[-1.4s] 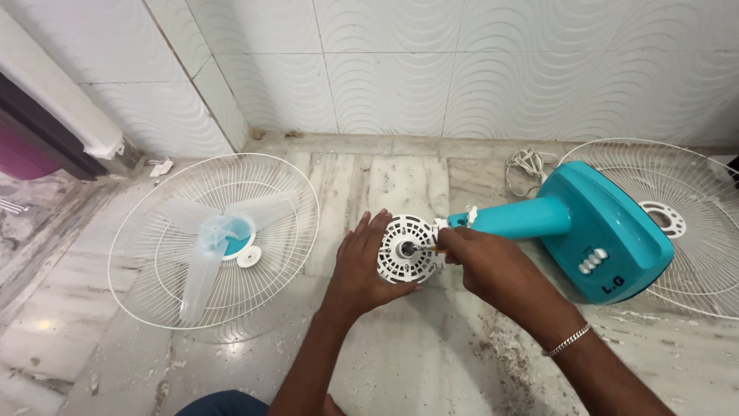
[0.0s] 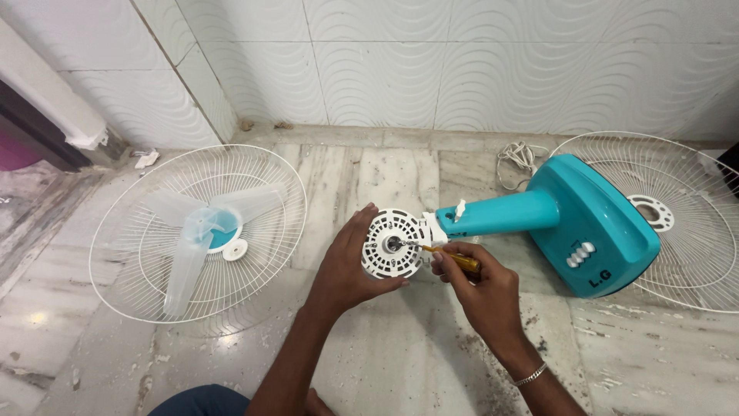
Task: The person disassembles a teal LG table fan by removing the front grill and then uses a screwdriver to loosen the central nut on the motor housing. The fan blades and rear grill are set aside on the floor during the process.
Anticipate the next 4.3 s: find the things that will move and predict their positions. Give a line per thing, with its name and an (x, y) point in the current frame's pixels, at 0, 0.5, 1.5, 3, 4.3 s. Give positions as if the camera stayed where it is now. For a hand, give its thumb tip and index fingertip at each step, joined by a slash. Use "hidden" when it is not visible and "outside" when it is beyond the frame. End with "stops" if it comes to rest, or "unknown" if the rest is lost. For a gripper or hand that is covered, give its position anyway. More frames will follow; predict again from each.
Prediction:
yellow-handled screwdriver: (445, 253) (444, 255) (469, 241) (430, 244) (439, 246)
right hand: (442, 260)/(443, 247) (441, 259)/(447, 253) (472, 240)/(471, 237) (425, 251)/(434, 241) (437, 249)/(443, 244)

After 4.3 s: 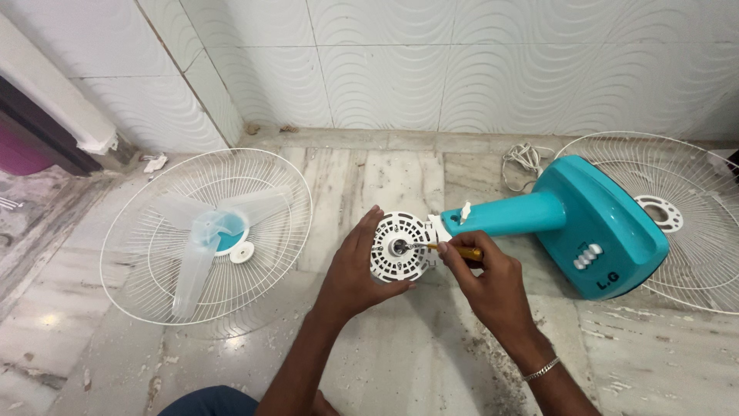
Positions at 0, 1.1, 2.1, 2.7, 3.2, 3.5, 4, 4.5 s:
yellow-handled screwdriver: (446, 248) (444, 252) (465, 244) (454, 247) (446, 250) (437, 255) (456, 245) (447, 248)
right hand: (443, 251)/(450, 246) (438, 257)/(450, 250) (470, 237)/(467, 239) (454, 247)/(453, 243) (441, 256)/(444, 247) (458, 274)/(436, 260) (455, 248)/(453, 239) (445, 251)/(451, 244)

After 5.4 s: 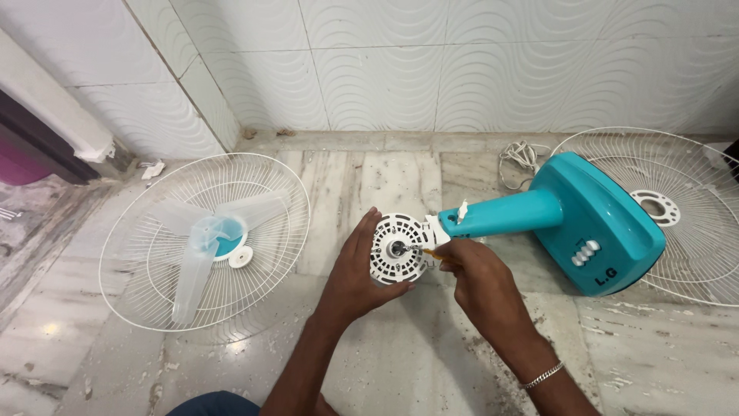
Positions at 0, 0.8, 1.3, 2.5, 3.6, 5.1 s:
yellow-handled screwdriver: (434, 253) (450, 247) (444, 249) (462, 231) (439, 247) (442, 245)
right hand: (456, 268)/(440, 252) (448, 247)/(450, 246) (443, 253)/(445, 249) (460, 237)/(461, 225) (437, 254)/(447, 242) (442, 253)/(445, 242)

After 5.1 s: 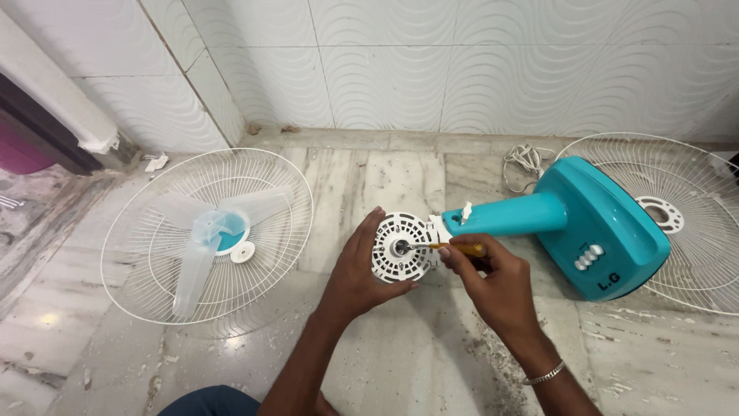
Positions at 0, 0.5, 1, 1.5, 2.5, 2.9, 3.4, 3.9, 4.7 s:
yellow-handled screwdriver: (448, 246) (447, 251) (448, 251) (437, 254) (452, 244) (452, 245) (449, 247) (446, 250) (476, 232)
right hand: (448, 254)/(451, 243) (449, 261)/(453, 248) (451, 260)/(454, 248) (470, 271)/(448, 255) (454, 252)/(457, 240) (455, 250)/(457, 242) (451, 253)/(454, 245) (444, 258)/(449, 246) (486, 234)/(482, 226)

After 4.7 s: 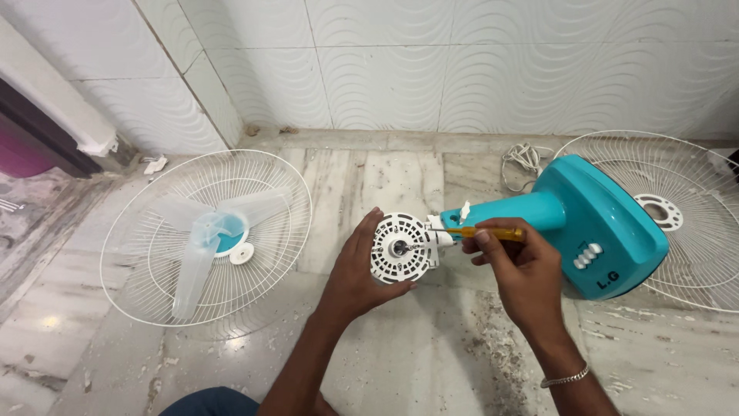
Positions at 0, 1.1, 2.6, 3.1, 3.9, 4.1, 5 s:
yellow-handled screwdriver: (473, 232) (447, 245) (466, 238) (443, 245) (439, 250) (441, 249) (457, 242)
right hand: (483, 235)/(479, 226) (447, 252)/(452, 242) (462, 251)/(468, 232) (445, 252)/(452, 240) (436, 259)/(443, 244) (439, 255)/(450, 250) (455, 253)/(458, 236)

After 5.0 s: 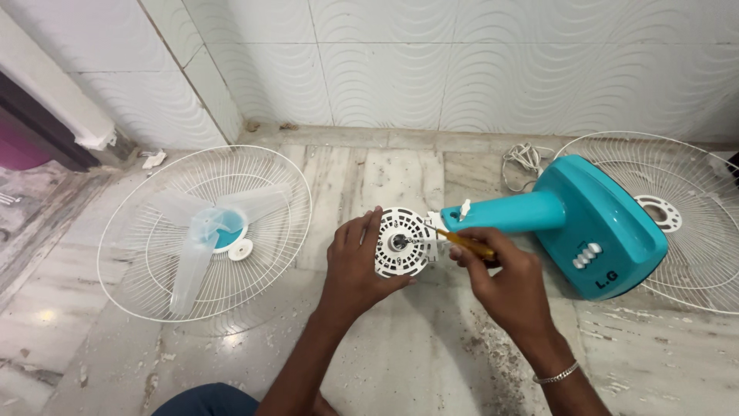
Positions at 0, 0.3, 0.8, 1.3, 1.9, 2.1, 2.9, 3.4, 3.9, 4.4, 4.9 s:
yellow-handled screwdriver: (460, 240) (448, 249) (444, 248) (444, 249) (446, 247) (476, 231) (446, 247) (447, 246) (442, 251) (443, 239) (452, 247)
right hand: (457, 251)/(461, 233) (446, 253)/(450, 248) (441, 254)/(447, 244) (442, 256)/(450, 246) (452, 259)/(450, 244) (475, 241)/(477, 228) (444, 255)/(449, 243) (446, 253)/(453, 245) (441, 266)/(451, 249) (474, 260)/(451, 236) (452, 250)/(454, 244)

